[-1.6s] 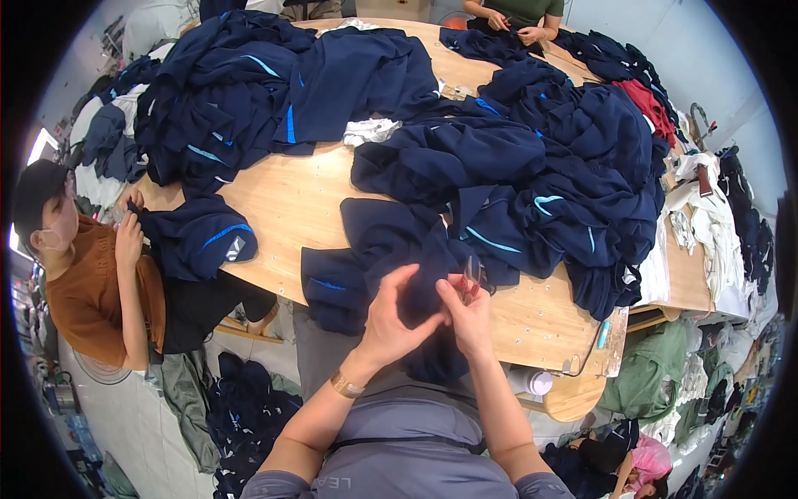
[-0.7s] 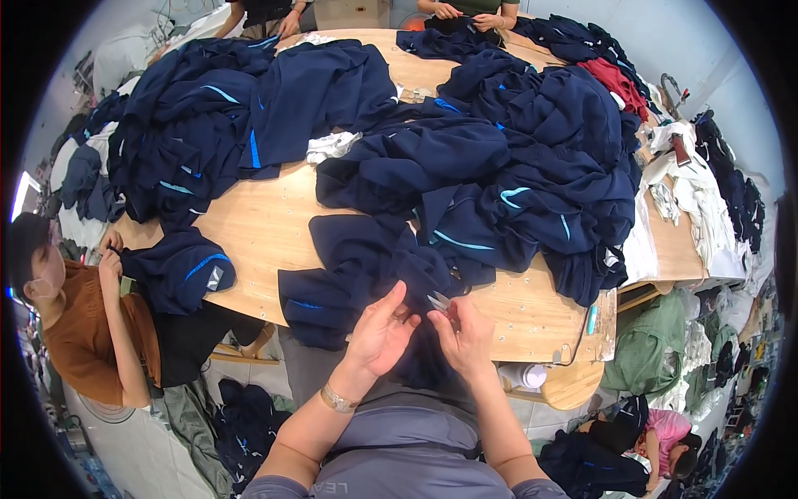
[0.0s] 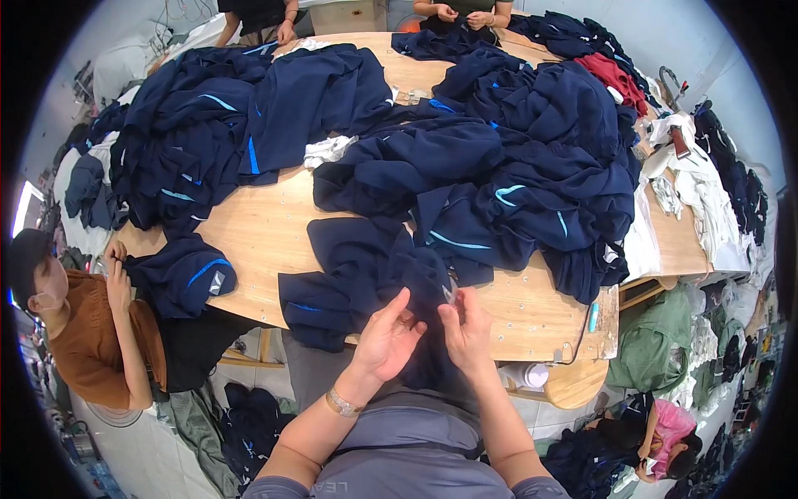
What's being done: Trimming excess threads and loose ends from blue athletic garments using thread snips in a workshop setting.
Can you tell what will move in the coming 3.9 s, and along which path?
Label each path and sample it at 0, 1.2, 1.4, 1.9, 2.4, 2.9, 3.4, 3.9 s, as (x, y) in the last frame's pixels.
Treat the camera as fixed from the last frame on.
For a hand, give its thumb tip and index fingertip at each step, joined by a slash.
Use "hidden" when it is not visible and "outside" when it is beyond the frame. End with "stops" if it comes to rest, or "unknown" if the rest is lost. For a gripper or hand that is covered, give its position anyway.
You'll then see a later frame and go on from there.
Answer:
navy athletic shorts with blue stripe: (372, 277) (375, 295) (372, 298) (374, 294) (368, 300) (371, 297) (360, 289) (363, 299)
red-handled thread snips: (453, 297) (484, 300) (462, 322) (497, 302) (462, 299) (498, 304) (534, 283) (528, 265)
left hand: (392, 292)/(408, 305) (321, 288)/(321, 291) (347, 320)/(345, 322) (299, 302)/(311, 293) (320, 327)/(290, 301) (397, 320)/(388, 293) (414, 315)/(419, 301) (420, 319)/(418, 309)
right hand: (434, 304)/(451, 303) (461, 301)/(466, 303) (439, 335)/(455, 330) (481, 303)/(484, 301) (439, 298)/(445, 298) (471, 299)/(477, 297) (519, 272)/(517, 280) (513, 259)/(514, 267)

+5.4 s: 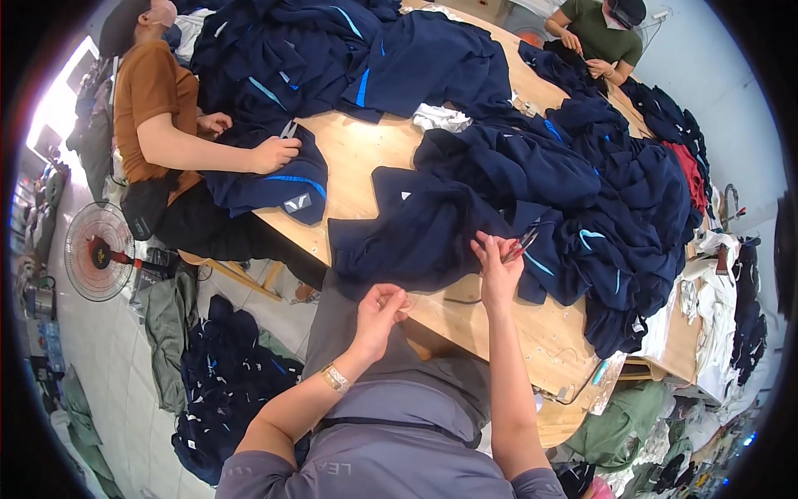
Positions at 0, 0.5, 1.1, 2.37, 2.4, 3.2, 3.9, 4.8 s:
navy athletic shorts with blue stripe: (418, 237) (425, 230) (414, 232) (480, 188) (490, 198) (592, 140) (417, 248) (427, 239)
red-handled thread snips: (520, 247) (516, 253) (516, 250) (671, 153) (684, 150) (726, 246) (500, 311) (501, 294)
left hand: (400, 293)/(399, 291) (426, 214)/(424, 202) (331, 167)/(336, 186) (446, 41)/(418, 67) (448, 55)/(412, 80) (350, 13)/outside (398, 316)/(401, 310) (429, 266)/(447, 272)
right hand: (492, 237)/(499, 250) (484, 243)/(495, 256) (486, 241)/(498, 254) (625, 154)/(642, 162) (649, 145)/(663, 157) (722, 191)/(729, 214) (479, 313)/(501, 309) (462, 290)/(490, 291)

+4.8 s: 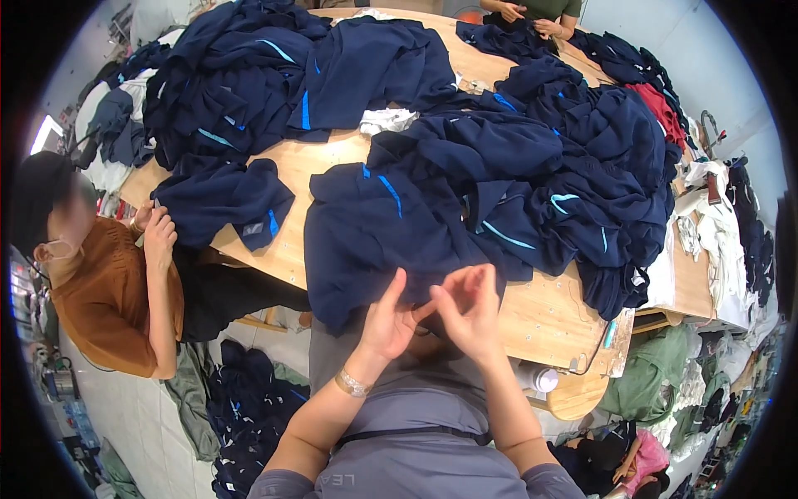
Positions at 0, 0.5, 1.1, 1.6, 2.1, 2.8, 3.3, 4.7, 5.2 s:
navy athletic shorts with blue stripe: (389, 247) (390, 246) (390, 249) (395, 250) (391, 251) (389, 249) (389, 251) (397, 259) (390, 268)
red-handled thread snips: (475, 284) (504, 286) (483, 302) (450, 329) (458, 295) (438, 287) (406, 299) (530, 290) (509, 272)
left hand: (398, 272)/(419, 273) (406, 278)/(413, 275) (411, 284)/(411, 272) (409, 281)/(409, 282) (415, 301)/(426, 296) (369, 297)/(381, 295) (375, 308)/(370, 296) (374, 196)/(369, 189) (370, 319)/(365, 314)
right hand: (434, 289)/(463, 284) (462, 291)/(484, 296) (454, 295)/(475, 302) (437, 319)/(435, 308) (434, 298)/(445, 291) (416, 293)/(422, 288) (397, 305)/(407, 301) (510, 279)/(509, 273) (479, 270)/(482, 261)

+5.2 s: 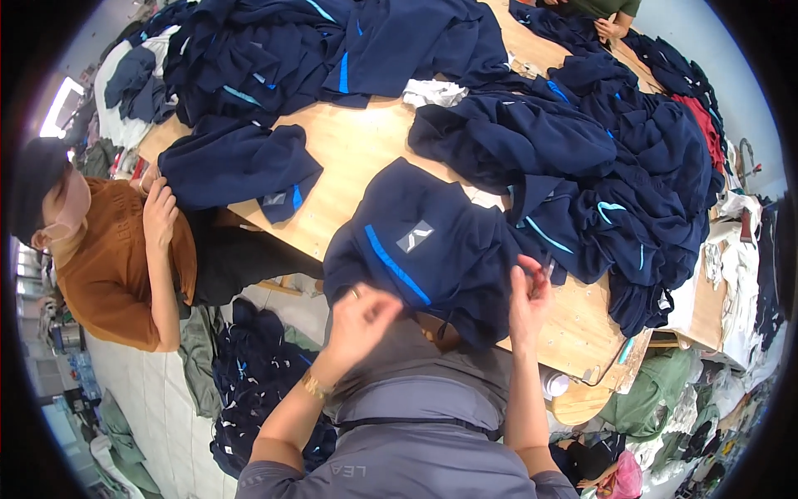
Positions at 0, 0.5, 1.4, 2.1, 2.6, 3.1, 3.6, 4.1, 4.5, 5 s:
navy athletic shorts with blue stripe: (424, 256) (422, 255) (426, 265) (431, 268) (433, 266) (433, 264) (432, 276) stops
red-handled thread snips: (545, 277) (517, 286) (486, 290) (469, 276) (449, 280) (466, 270) (505, 249) (512, 240) (497, 266) (461, 286)
left hand: (396, 308)/(392, 301) (434, 329)/(431, 324) (394, 251)/(399, 258) (397, 261)/(403, 262) (403, 263)/(410, 266) (406, 264)/(412, 268) (417, 257)/(421, 255) (444, 268)/(443, 271) (424, 249)/(424, 256) (420, 251)/(424, 259)
right hand: (515, 269)/(519, 261) (487, 279)/(493, 268) (466, 277)/(476, 269) (450, 277)/(457, 272) (437, 288)/(458, 288) (446, 283)/(466, 283) (472, 265)/(490, 267) (480, 265)/(497, 264) (482, 270)/(493, 280) (448, 299)/(481, 298)

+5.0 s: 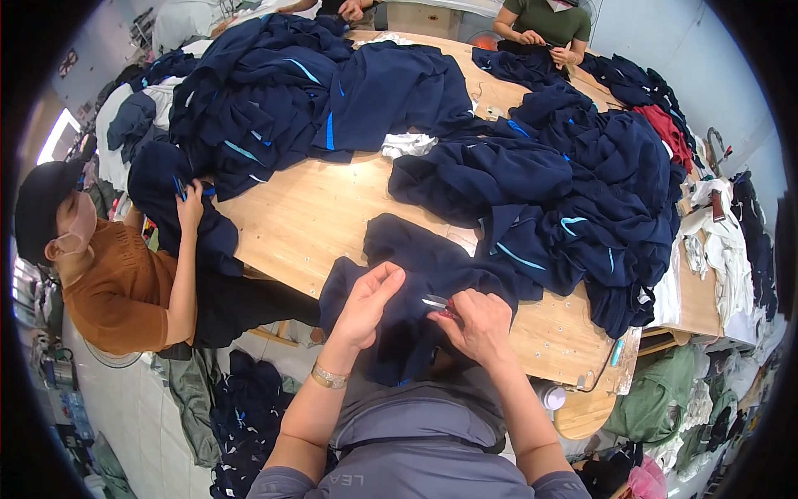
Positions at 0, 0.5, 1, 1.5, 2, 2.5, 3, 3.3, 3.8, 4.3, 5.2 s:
navy athletic shorts with blue stripe: (415, 293) (416, 293) (416, 293) (417, 293) (418, 294) (416, 292) (416, 296) (408, 290) (405, 293) (411, 290) (402, 284)
red-handled thread snips: (441, 304) (442, 306) (445, 303) (439, 304) (441, 303) (433, 307) (456, 292) (485, 263) (447, 299) (466, 283) (437, 299)
left hand: (401, 274)/(406, 281) (401, 273)/(403, 281) (406, 276)/(407, 284) (404, 276)/(406, 282) (406, 284)/(411, 283) (402, 284)/(407, 279) (404, 286)/(407, 285) (350, 218)/(333, 202) (380, 350)/(386, 374) (394, 316)/(384, 317) (378, 315)/(381, 301)
right hand: (430, 316)/(460, 313) (432, 317)/(461, 312) (435, 315)/(463, 312) (431, 315)/(457, 309) (434, 313)/(461, 310) (423, 320)/(450, 312) (439, 305)/(460, 300) (459, 274)/(469, 276) (419, 312)/(442, 309) (446, 293)/(457, 292) (403, 334)/(429, 323)

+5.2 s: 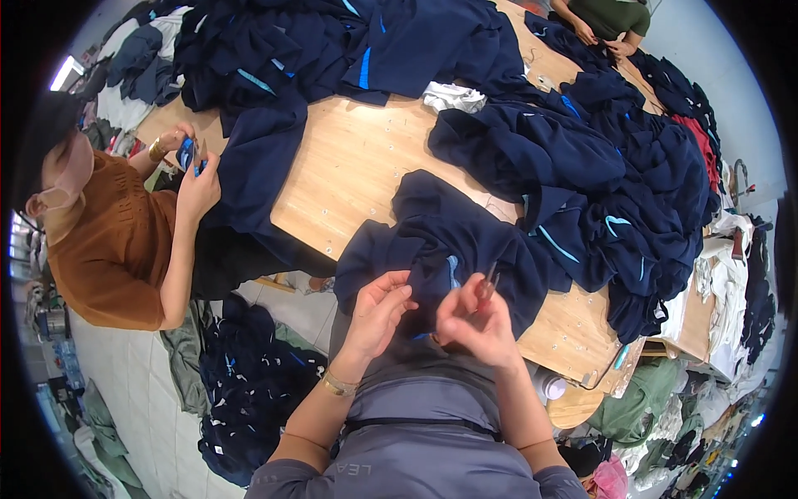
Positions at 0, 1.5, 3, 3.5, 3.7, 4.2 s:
red-handled thread snips: (486, 286) (438, 286) (435, 284) (425, 289) (443, 267) (413, 290)
left hand: (407, 288)/(412, 272) (398, 287)/(414, 286) (402, 286)/(398, 258) (402, 285)/(400, 259) (395, 286)/(390, 260) (396, 285)/(392, 266)
right hand: (444, 321)/(472, 311) (436, 296)/(460, 286) (432, 295)/(454, 285) (427, 297)/(451, 288) (436, 282)/(456, 273) (416, 287)/(421, 277)

